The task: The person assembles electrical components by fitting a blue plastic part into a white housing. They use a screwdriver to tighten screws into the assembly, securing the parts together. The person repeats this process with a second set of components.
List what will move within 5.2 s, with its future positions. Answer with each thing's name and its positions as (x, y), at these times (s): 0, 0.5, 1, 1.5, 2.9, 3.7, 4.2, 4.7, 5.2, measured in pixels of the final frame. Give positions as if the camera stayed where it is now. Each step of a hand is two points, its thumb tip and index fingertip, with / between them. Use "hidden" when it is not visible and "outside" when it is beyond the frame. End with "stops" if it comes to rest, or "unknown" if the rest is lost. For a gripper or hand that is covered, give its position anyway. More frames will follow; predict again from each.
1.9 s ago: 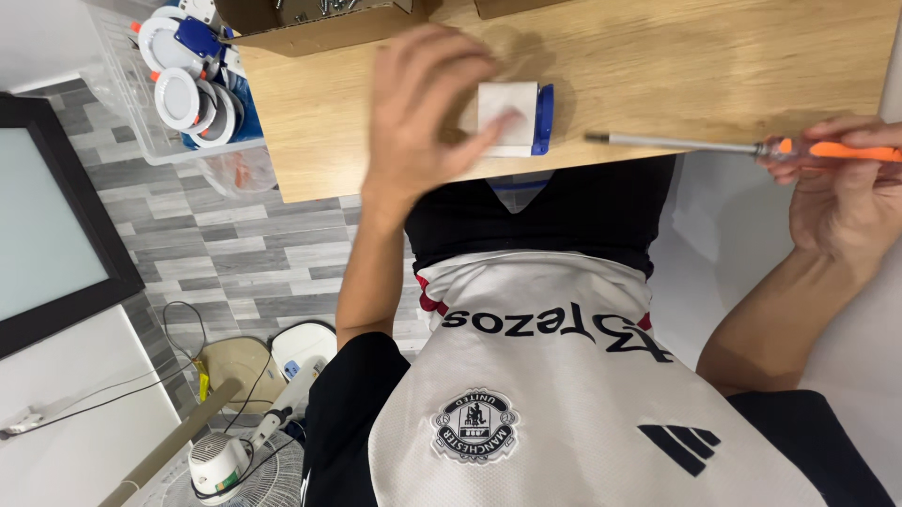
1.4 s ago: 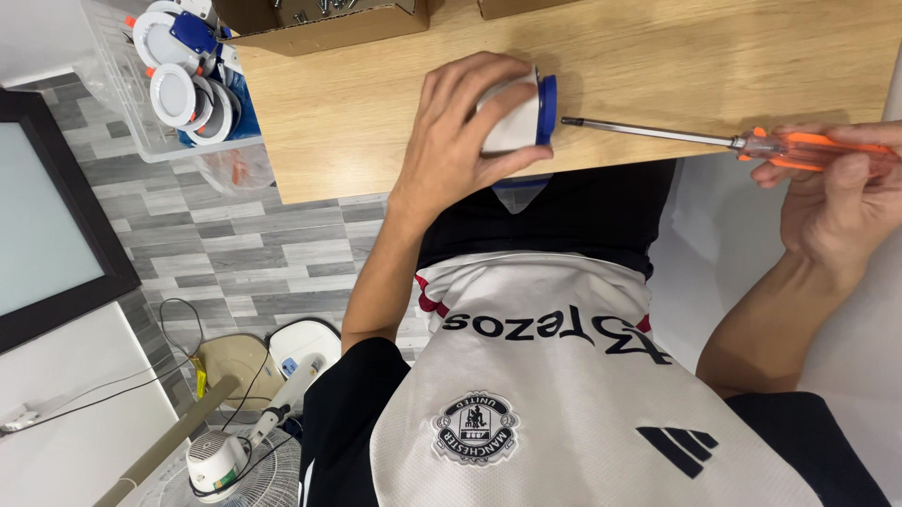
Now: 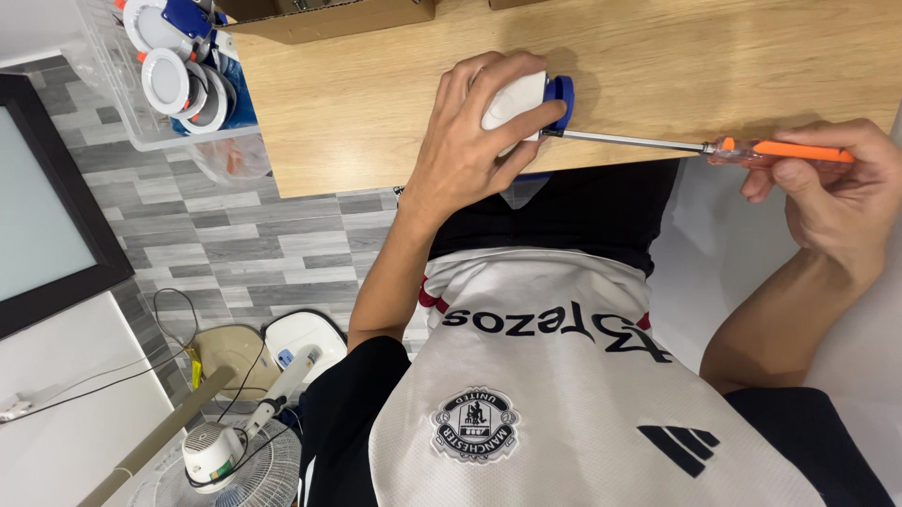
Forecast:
right hand: (779, 158)/(787, 128) (799, 159)/(772, 128) (760, 180)/(804, 159) (782, 162)/(798, 143) (776, 185)/(784, 126) (769, 156)/(788, 123) (783, 156)/(786, 129) (770, 172)/(799, 149) (797, 163)/(805, 137)

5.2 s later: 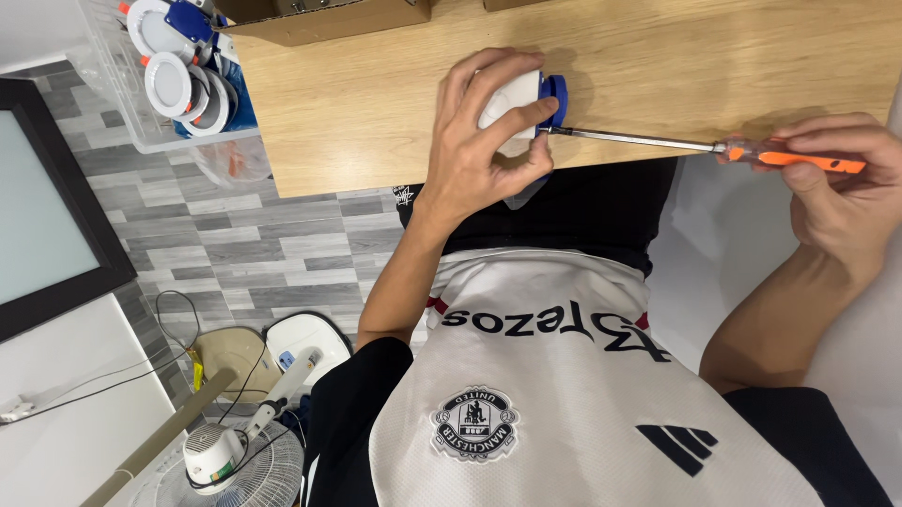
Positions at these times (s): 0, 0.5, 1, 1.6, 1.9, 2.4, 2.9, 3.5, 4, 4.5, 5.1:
orange-handled screwdriver: (726, 148) (772, 146) (769, 135) (744, 146) (723, 144) (716, 149) (719, 147) (706, 155) stops
left hand: (546, 135)/(554, 114) (475, 80)/(470, 71) (500, 89)/(487, 67) (560, 149)/(546, 118) (553, 144)/(547, 127) (545, 140)/(553, 124) (547, 143)/(556, 126) (544, 143)/(555, 128) (548, 145)/(557, 130) (542, 143)/(555, 134) (536, 155)/(553, 138)
right hand: (791, 159)/(799, 133) (853, 165)/(859, 134) (831, 170)/(856, 135) (838, 161)/(838, 138) (810, 158)/(817, 133) (804, 157)/(809, 132) (803, 138)/(806, 118) (816, 121)/(768, 147) (731, 172)/(765, 131) (736, 156)/(774, 126) (745, 168)/(793, 140)

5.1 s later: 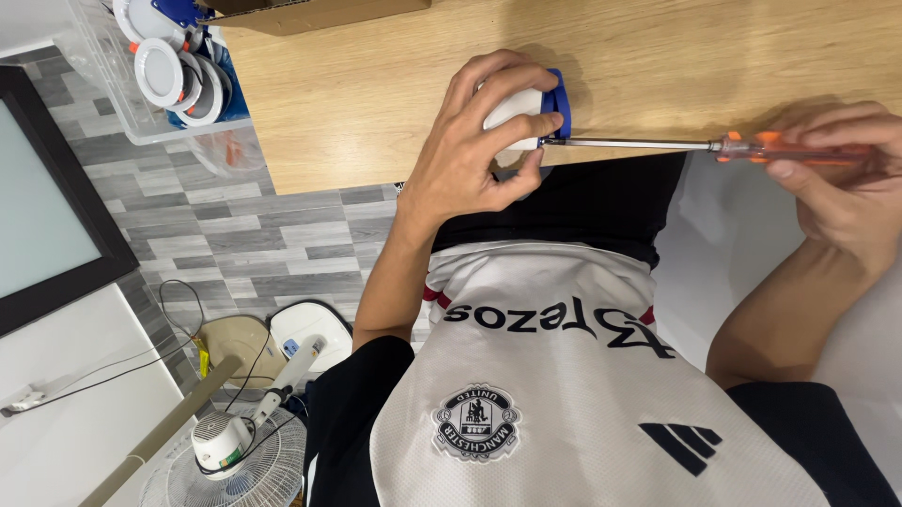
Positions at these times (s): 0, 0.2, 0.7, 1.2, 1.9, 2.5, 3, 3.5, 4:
orange-handled screwdriver: (722, 146) (717, 149) (720, 147) (726, 148) (719, 149) (727, 156) (759, 167) (819, 109) (743, 76)
white plastic housing: (513, 118) (512, 117) (511, 117) (511, 118) (511, 119) (511, 119) (506, 105) (510, 93) (510, 93)
blue socket with hinged lid: (558, 107) (558, 108) (556, 108) (556, 109) (556, 110) (556, 110) (550, 103) (552, 90) (552, 90)
left hand: (541, 153)/(559, 135) (541, 155)/(561, 135) (546, 151)/(559, 135) (543, 150)/(557, 135) (545, 149)/(556, 136) (551, 149)/(559, 139) (561, 149)/(554, 156) (373, 30)/(351, 39) (328, 126)/(318, 142)
right hand: (762, 165)/(815, 136) (813, 122)/(775, 106) (798, 136)/(782, 112) (751, 160)/(819, 101) (806, 115)/(789, 116) (772, 144)/(784, 122) (785, 178)/(822, 175) (840, 132)/(885, 140) (769, 92)/(805, 73)

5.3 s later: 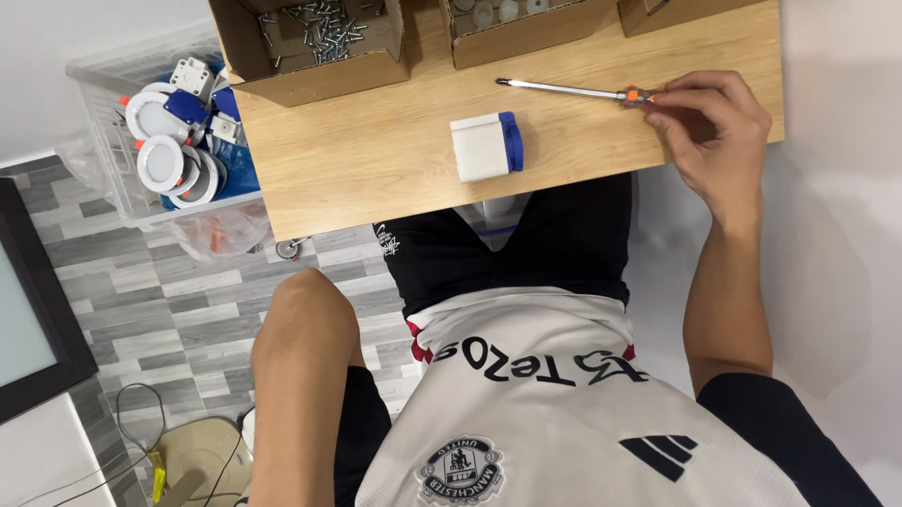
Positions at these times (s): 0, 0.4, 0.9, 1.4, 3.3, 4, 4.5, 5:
orange-handled screwdriver: (627, 96) (626, 97) (628, 97) (628, 97) (628, 97) (628, 97) (614, 97) (592, 182)
blue socket with hinged lid: (512, 142) (512, 142) (512, 142) (519, 150) (664, 163) (551, 217) (462, 219) (469, 211)
left hand: (367, 238)/(379, 243) (367, 249)/(383, 255) (427, 303)/(451, 317) (527, 189)/(520, 179) unknown
right hand: (656, 113)/(659, 105) (625, 121)/(644, 103) (508, 195)/(506, 119) (510, 188)/(511, 129) (659, 196)/(740, 138) (539, 253)/(591, 198) (584, 107)/(596, 89) (606, 190)/(591, 169)

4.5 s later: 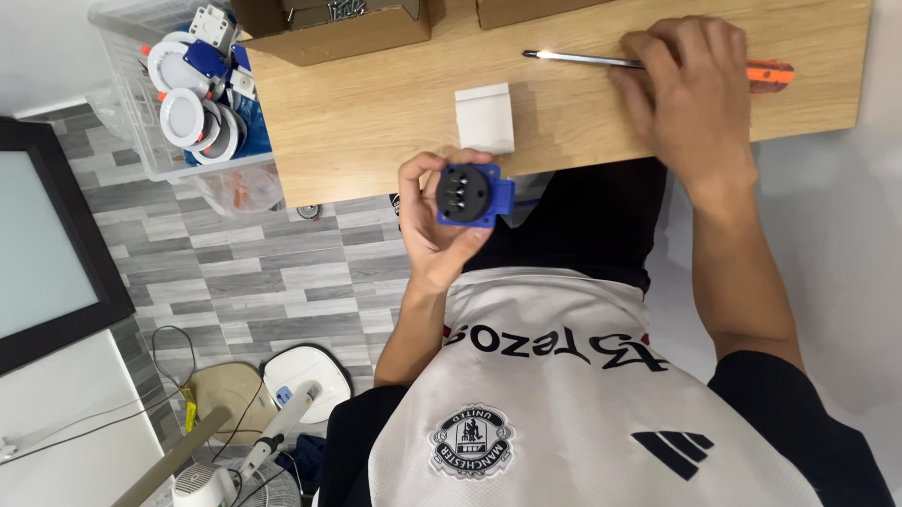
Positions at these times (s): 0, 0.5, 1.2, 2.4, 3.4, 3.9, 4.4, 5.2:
orange-handled screwdriver: (651, 65) (616, 162) (543, 215) (535, 230) (532, 232) (534, 228) (532, 232) (546, 222)
blue socket with hinged lid: (471, 194) (477, 184) (474, 192) (469, 190) (478, 188) (467, 186) (476, 189) (437, 180)
left hand: (492, 235)/(450, 175) (480, 225)/(470, 155) (434, 187)/(481, 168) (415, 168)/(486, 171) (429, 169)/(495, 169) (414, 168)/(483, 168) (424, 171)/(492, 168) (373, 173)/(444, 164)
right hand: (616, 76)/(631, 55) (630, 173)/(615, 148) (569, 232)/(541, 215) (554, 247)/(527, 224) (548, 247)/(524, 228) (548, 245)/(523, 221) (547, 245)/(522, 228) (569, 243)/(541, 219)

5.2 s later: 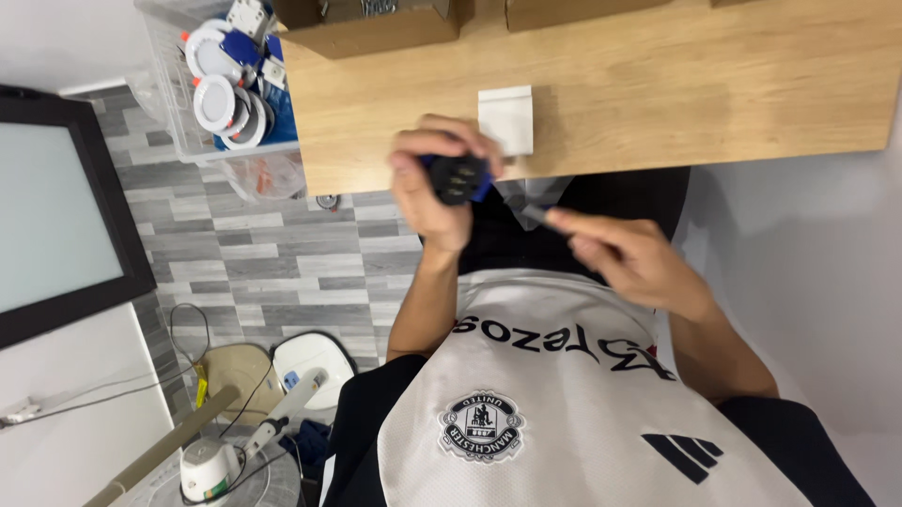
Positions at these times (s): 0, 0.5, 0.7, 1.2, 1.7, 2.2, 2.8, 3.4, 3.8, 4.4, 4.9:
orange-handled screwdriver: (561, 225) (659, 126) (672, 95) stops
blue socket with hinged lid: (457, 177) (454, 147) (483, 144) (535, 179) (525, 213) (547, 203) (556, 223) (541, 214) (532, 211) (542, 203) (553, 191)
left hand: (395, 167)/(464, 162) (463, 182)/(448, 123) (502, 184)/(474, 120) (537, 229)/(524, 148) (522, 257)/(514, 192) (516, 201)/(562, 136) (516, 189)/(594, 229) (497, 170)/(576, 179) (490, 177)/(576, 168) (575, 244)/(560, 164) (562, 238)/(541, 160)
right hand: (582, 248)/(557, 222) (653, 138)/(632, 120) (661, 115)/(631, 97) (631, 113)/(622, 91) (603, 224)/(605, 187) (547, 242)/(560, 186) (609, 159)/(598, 196) (543, 250)/(559, 199) (524, 245)/(545, 199) (594, 215)/(587, 158) (585, 207)/(587, 189)

